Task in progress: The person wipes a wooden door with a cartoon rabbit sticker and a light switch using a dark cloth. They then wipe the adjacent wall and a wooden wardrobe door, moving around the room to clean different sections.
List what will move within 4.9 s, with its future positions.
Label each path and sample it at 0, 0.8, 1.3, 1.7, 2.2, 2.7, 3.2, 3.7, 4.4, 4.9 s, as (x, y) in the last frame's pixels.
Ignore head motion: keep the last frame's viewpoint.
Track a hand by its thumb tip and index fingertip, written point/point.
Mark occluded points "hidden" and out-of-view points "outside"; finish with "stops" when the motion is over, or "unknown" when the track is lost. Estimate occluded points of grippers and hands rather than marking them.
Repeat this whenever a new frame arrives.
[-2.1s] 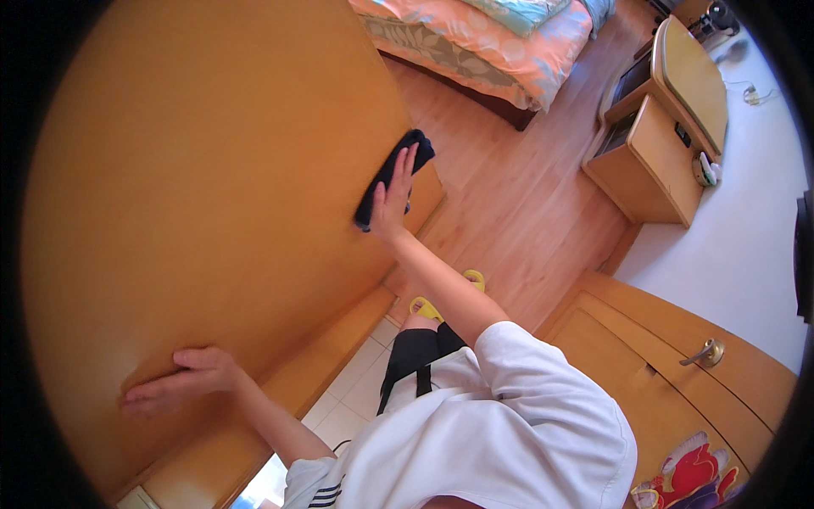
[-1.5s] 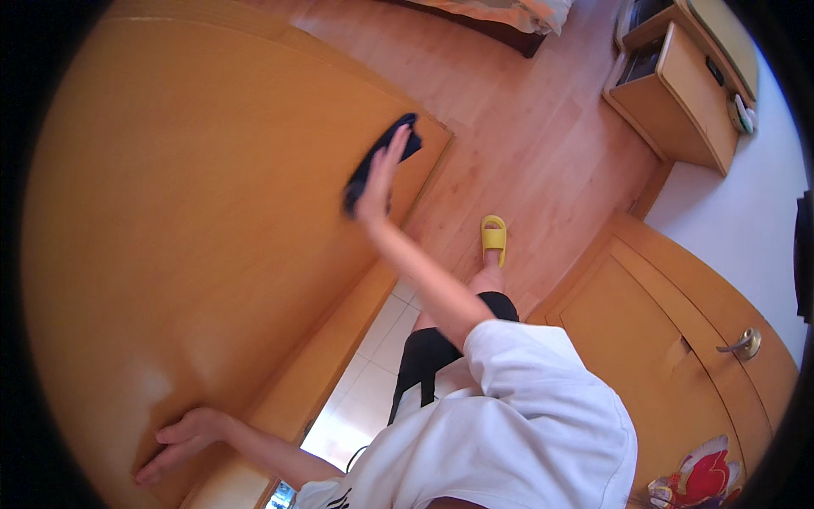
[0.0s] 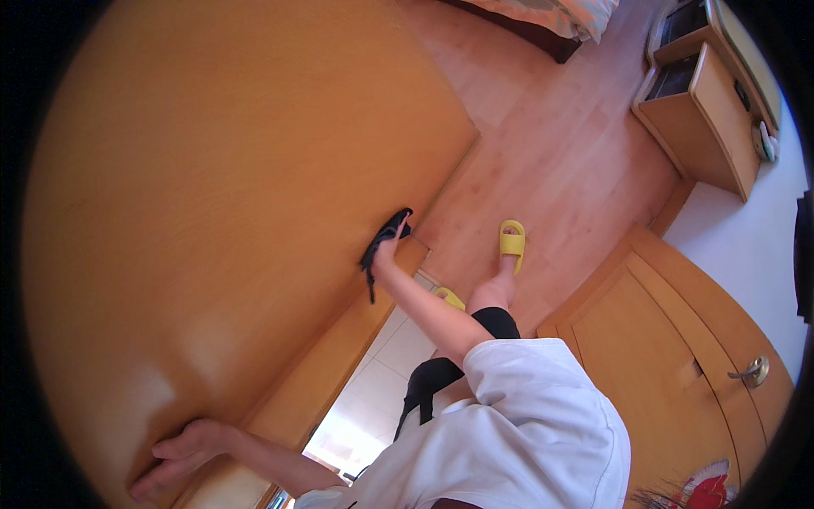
dark navy cleaning cloth: (385, 239) (311, 366) outside outside outside outside outside outside outside outside
left hand: (149, 445)/(130, 486) (194, 465)/(155, 493) outside outside stops
right hand: (391, 220)/(400, 210) (288, 333)/(270, 351) outside unknown

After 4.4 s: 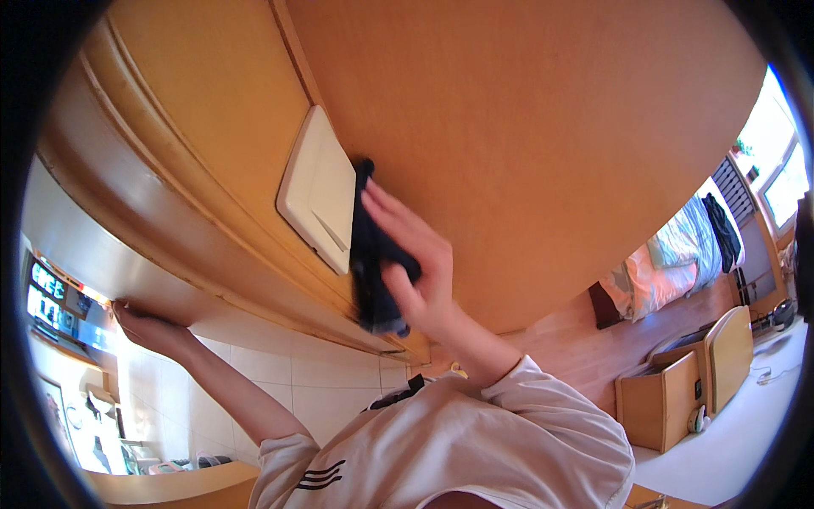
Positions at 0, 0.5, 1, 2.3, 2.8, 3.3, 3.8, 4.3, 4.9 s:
dark navy cleaning cloth: (376, 252) (363, 275) (374, 267) (403, 350) (372, 311) (435, 357) (437, 348) (297, 334) (278, 334)
left hand: (117, 309)/(120, 289) (117, 307)/(121, 289) (121, 307)/(122, 288) (139, 304)/(128, 276) (130, 311)/(124, 279) (128, 311)/(127, 286) (151, 246)/(159, 226) (165, 187)/(157, 146) (169, 154)/(179, 123)
right hand: (391, 275)/(365, 212) (326, 344)/(305, 317) (324, 315)/(376, 231) (396, 346)/(425, 319) (343, 322)/(403, 252) (439, 347)/(441, 340) (429, 366)/(451, 345) (269, 335)/(281, 324) (251, 335)/(252, 325)

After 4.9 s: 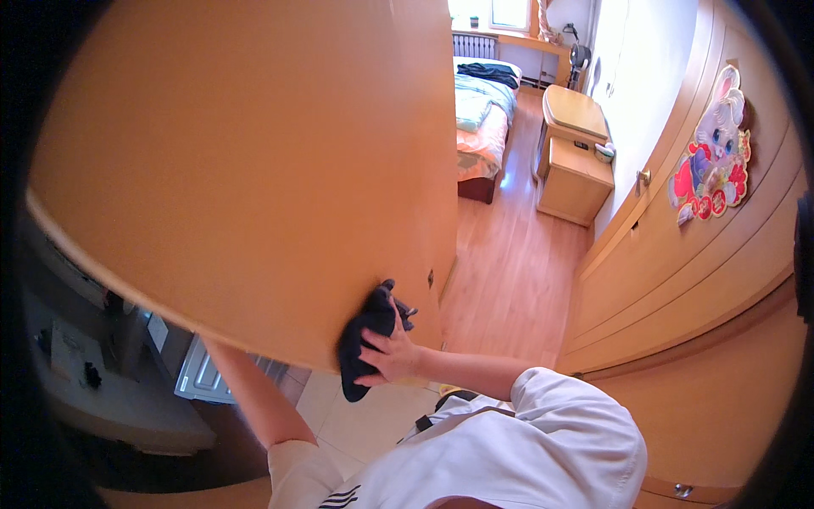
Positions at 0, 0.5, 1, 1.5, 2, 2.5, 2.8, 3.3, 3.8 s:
dark navy cleaning cloth: (370, 337) (365, 344) (185, 67) (321, 281) (383, 293) outside (364, 187) outside (292, 150)
left hand: (152, 284)/(133, 268) (170, 365)/(152, 332) (179, 359)/(174, 298) (184, 338)/(153, 258) (198, 329)/(141, 247) (207, 319)/(145, 250) (210, 318)/(149, 248) (202, 324)/(149, 246) (209, 312)/(162, 248)
right hand: (354, 382)/(350, 353) (353, 387)/(340, 368) (180, 161)/(107, 89) (322, 329)/(279, 318) (353, 335)/(345, 293) unknown

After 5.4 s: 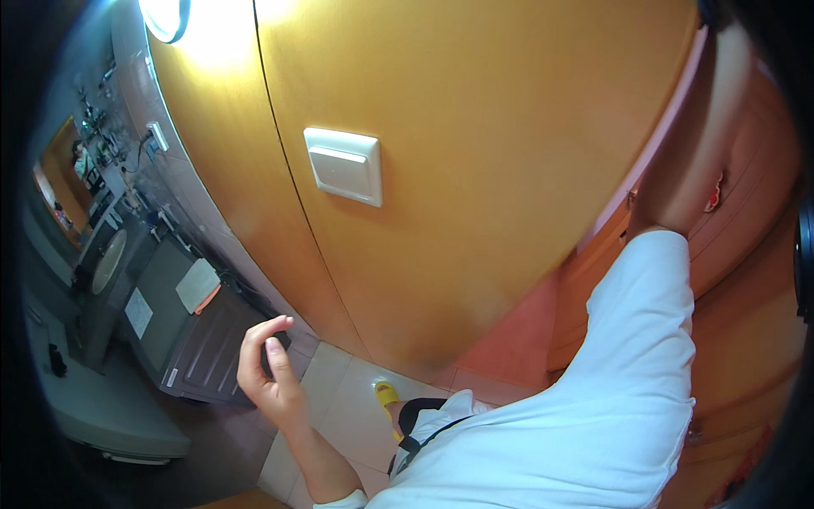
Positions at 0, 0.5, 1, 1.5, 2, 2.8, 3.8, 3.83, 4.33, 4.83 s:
dark navy cleaning cloth: hidden hidden (644, 66) (380, 215) (454, 226) (209, 94) (482, 45) (483, 46) (487, 48) (345, 24)
left hand: (271, 338)/(282, 324) (355, 216)/(301, 159) (380, 236)/(354, 188) (230, 254)/(217, 223) (159, 245)/(152, 224) (129, 284)/(128, 263) (178, 40)/(179, 15) (179, 30)/(182, 6) (179, 23)/(197, 11) (183, 85)/(180, 63)

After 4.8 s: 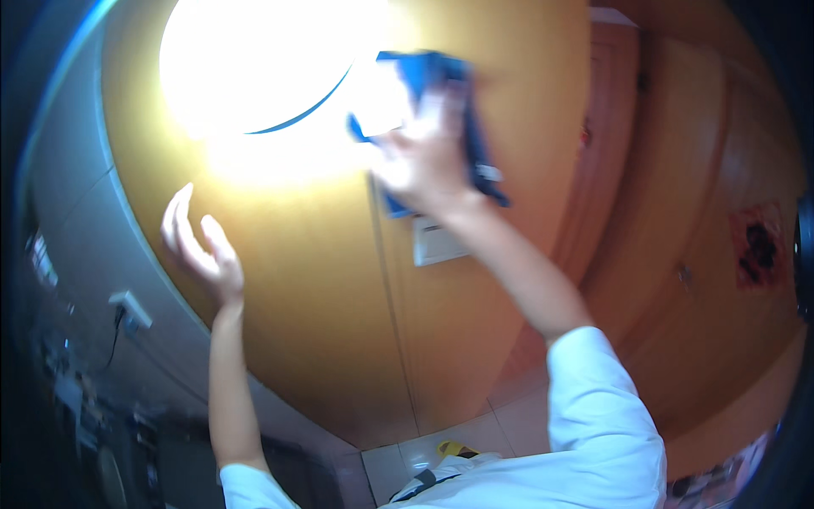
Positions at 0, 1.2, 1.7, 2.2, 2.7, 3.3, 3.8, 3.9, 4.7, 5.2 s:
dark navy cleaning cloth: (426, 127) (472, 158) (522, 81) (559, 148) (504, 286) (477, 294) (374, 329) (429, 317) (439, 277) (482, 268)
left hand: (203, 214)/(189, 184) (160, 257)/(132, 243) (149, 263)/(123, 250) (155, 255)/(129, 243) (163, 254)/(132, 242) (160, 255)/(131, 241) (161, 255)/(135, 238) (156, 260)/(129, 243) (162, 264)/(138, 245) (164, 264)/(138, 244)
right hand: (363, 152)/(372, 107) (463, 195)/(429, 176) (494, 93)/(482, 53) (534, 150)/(545, 111) (488, 281)/(516, 258) (462, 292)/(474, 266) (362, 341)/(348, 328) (400, 332)/(404, 307) (427, 286)/(423, 266) (493, 257)/(509, 229)

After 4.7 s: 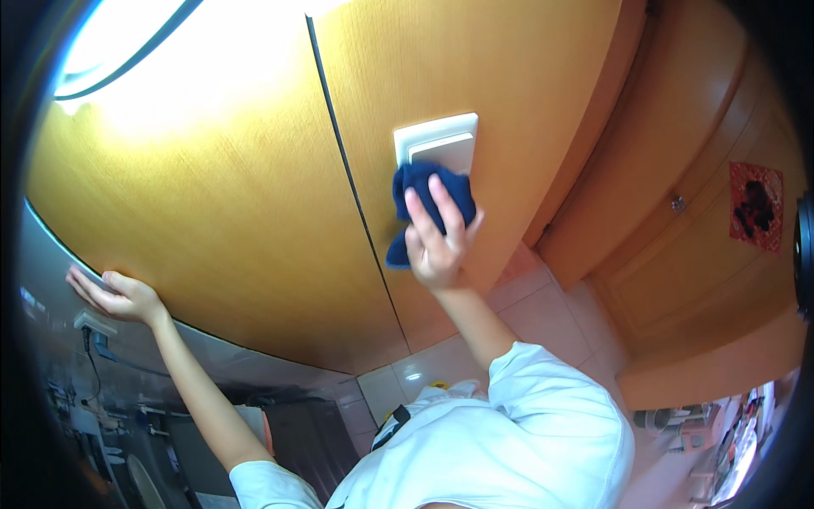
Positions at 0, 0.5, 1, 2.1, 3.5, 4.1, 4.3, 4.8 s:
dark navy cleaning cloth: (430, 206) (485, 194) (293, 120) (113, 217) (384, 255) (283, 334) (384, 301) (329, 332)
left hand: (101, 271)/(73, 261) (102, 271)/(72, 262) (131, 292)/(89, 297) unknown
right hand: (414, 218)/(407, 194) (498, 181)/(520, 146) (237, 137)/(266, 48) (111, 257)/(67, 237) (356, 266)/(351, 232) (272, 347)/(250, 342) (360, 315)/(357, 299) (317, 331)/(348, 317)

